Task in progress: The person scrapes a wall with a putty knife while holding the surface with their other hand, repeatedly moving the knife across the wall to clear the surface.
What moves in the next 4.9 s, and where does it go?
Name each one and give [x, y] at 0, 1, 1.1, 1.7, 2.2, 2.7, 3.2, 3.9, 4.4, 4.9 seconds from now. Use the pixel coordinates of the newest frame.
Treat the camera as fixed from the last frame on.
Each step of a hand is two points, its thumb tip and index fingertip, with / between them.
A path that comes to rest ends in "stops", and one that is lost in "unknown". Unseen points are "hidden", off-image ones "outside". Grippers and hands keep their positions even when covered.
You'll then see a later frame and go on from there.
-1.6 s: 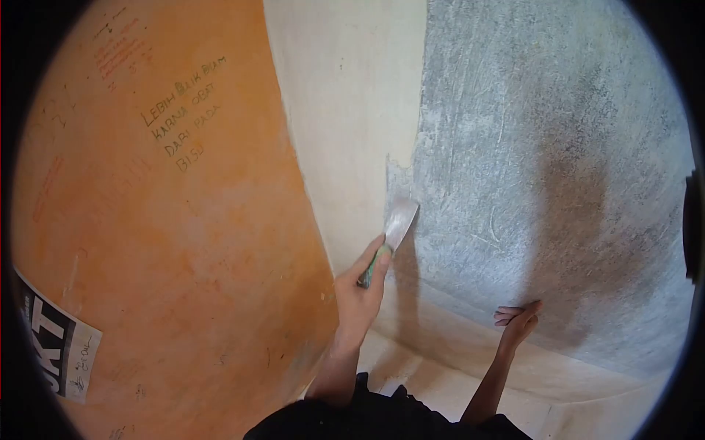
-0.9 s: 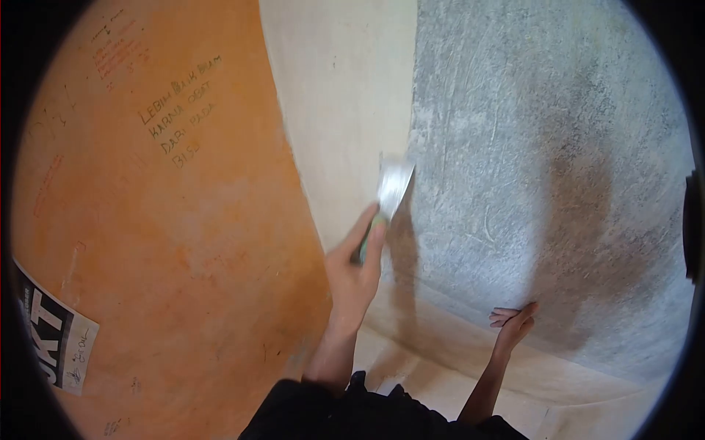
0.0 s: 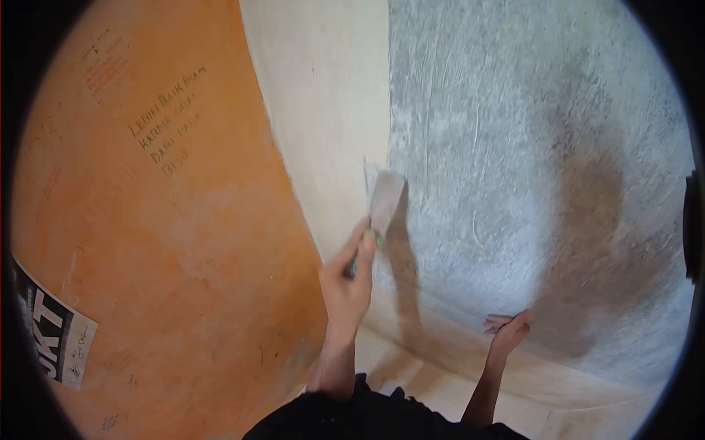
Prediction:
putty knife with green handle: [377, 227] [370, 221] [373, 240] [366, 235] [364, 234] [370, 227] [363, 228] [351, 217] [350, 216] [364, 218]
left hand: [371, 247]/[365, 231] [361, 238]/[356, 219] [364, 244]/[357, 224] [362, 245]/[356, 224] [358, 258]/[356, 229] [350, 230]/[382, 230] [342, 232]/[359, 241] [333, 227]/[345, 231] [330, 226]/[340, 233] [343, 226]/[358, 234]
right hand: [531, 309]/[491, 320] [531, 314]/[490, 323] [531, 312]/[491, 322] [531, 312]/[491, 322] [504, 323]/[499, 314] [501, 311]/[524, 307] stops

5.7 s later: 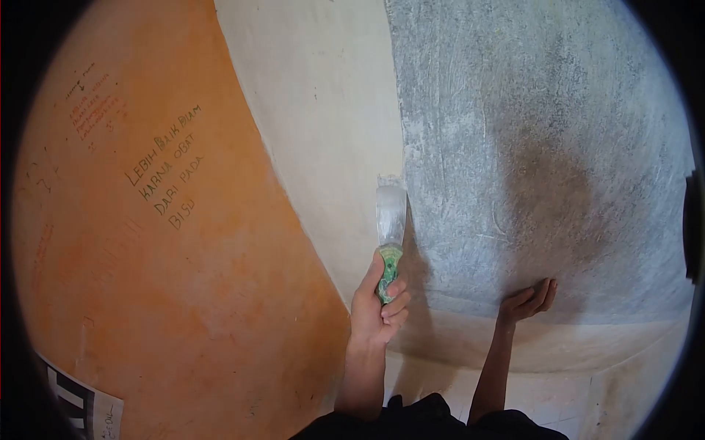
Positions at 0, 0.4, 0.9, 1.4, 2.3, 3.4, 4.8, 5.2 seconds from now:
putty knife with green handle: [390, 245] [391, 232] [389, 243] [384, 244] [374, 232] [385, 247] [382, 211] [381, 245]
left hand: [372, 256]/[392, 256] [374, 248]/[396, 248] [370, 254]/[385, 262] [365, 253]/[382, 256] [357, 247]/[375, 249] [367, 250]/[385, 257] [363, 225]/[382, 238] [360, 249]/[380, 255]
right hand: [533, 289]/[549, 280] [533, 291]/[548, 281] [534, 290]/[549, 280] [533, 289]/[548, 280] [533, 287]/[548, 279] [501, 290]/[543, 279] [469, 289]/[527, 270] [467, 289]/[525, 272]

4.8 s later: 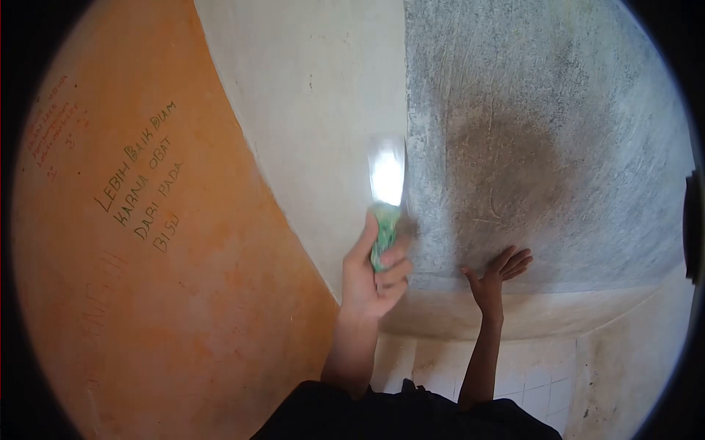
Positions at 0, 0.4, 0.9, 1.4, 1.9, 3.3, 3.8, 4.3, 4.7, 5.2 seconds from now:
putty knife with green handle: [386, 205] [383, 239] [383, 228] [383, 223] [381, 221] [381, 215] [385, 226] [382, 237] [386, 212] [387, 223]
left hand: [365, 221]/[389, 233] [361, 244]/[385, 249] [364, 239]/[380, 249] [361, 236]/[380, 245] [360, 234]/[375, 246] [361, 228]/[377, 241] [364, 230]/[383, 243] [381, 261]/[375, 235] [389, 233]/[373, 210] [394, 234]/[378, 208]

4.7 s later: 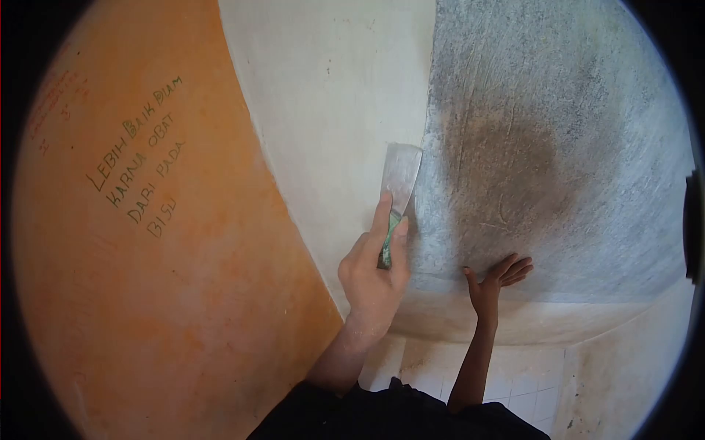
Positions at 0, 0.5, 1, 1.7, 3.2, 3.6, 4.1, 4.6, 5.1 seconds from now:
putty knife with green handle: [395, 209] [396, 220] [397, 201] [395, 209] [393, 254] [391, 258] [390, 255] [390, 245] [389, 228]
left hand: [397, 231]/[381, 206] [402, 232]/[388, 203] [407, 221]/[387, 190] [402, 225]/[383, 196] [397, 270]/[381, 248] [397, 269]/[380, 247] [394, 263]/[378, 240] [395, 255]/[378, 230] [396, 244]/[377, 218]

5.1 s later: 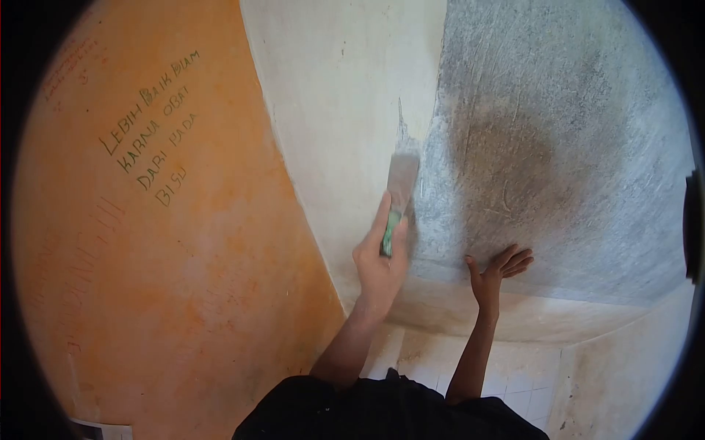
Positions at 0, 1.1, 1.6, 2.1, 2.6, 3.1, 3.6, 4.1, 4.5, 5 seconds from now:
putty knife with green handle: [395, 208] [398, 203] [400, 197] [400, 190] [403, 192] [397, 192] [398, 189] [402, 175] stops
left hand: [402, 224]/[384, 198] [402, 224]/[386, 197] [405, 219]/[386, 191] [406, 212]/[387, 184] [409, 205]/[389, 176] [405, 205]/[384, 176] [403, 203]/[383, 174] [407, 196]/[387, 166] [409, 197]/[387, 165] [410, 191]/[386, 161]

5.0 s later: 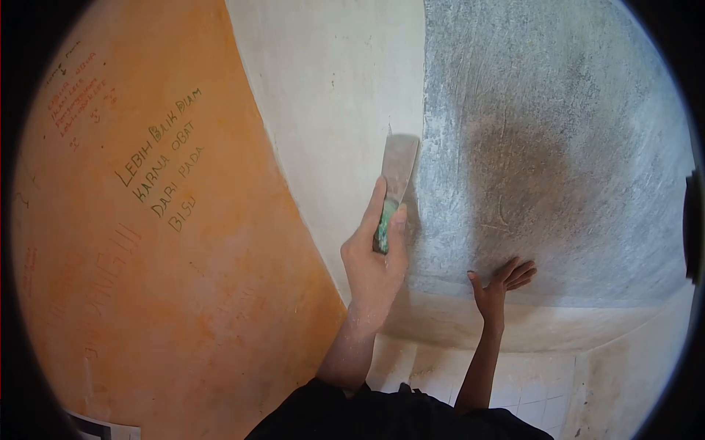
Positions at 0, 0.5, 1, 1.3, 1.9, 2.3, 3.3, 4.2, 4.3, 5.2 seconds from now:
putty knife with green handle: [392, 197] [396, 205] [418, 266] [416, 263] [439, 237] [421, 220] [414, 234] [415, 220] [420, 176] [423, 226]
left hand: [402, 212]/[380, 185] [403, 222]/[383, 194] [416, 289]/[397, 260] [411, 286]/[396, 258] [339, 239]/[312, 214] [341, 239]/[313, 215] [345, 252]/[325, 224] unknown
right hand: [469, 274]/[521, 258] [470, 273]/[521, 258] [428, 270]/[410, 270] [417, 287]/[405, 283] [436, 255]/[420, 263] [416, 240]/[402, 258] [411, 240]/[397, 260] [407, 227]/[396, 250] [407, 209]/[395, 233] [413, 237]/[401, 251]

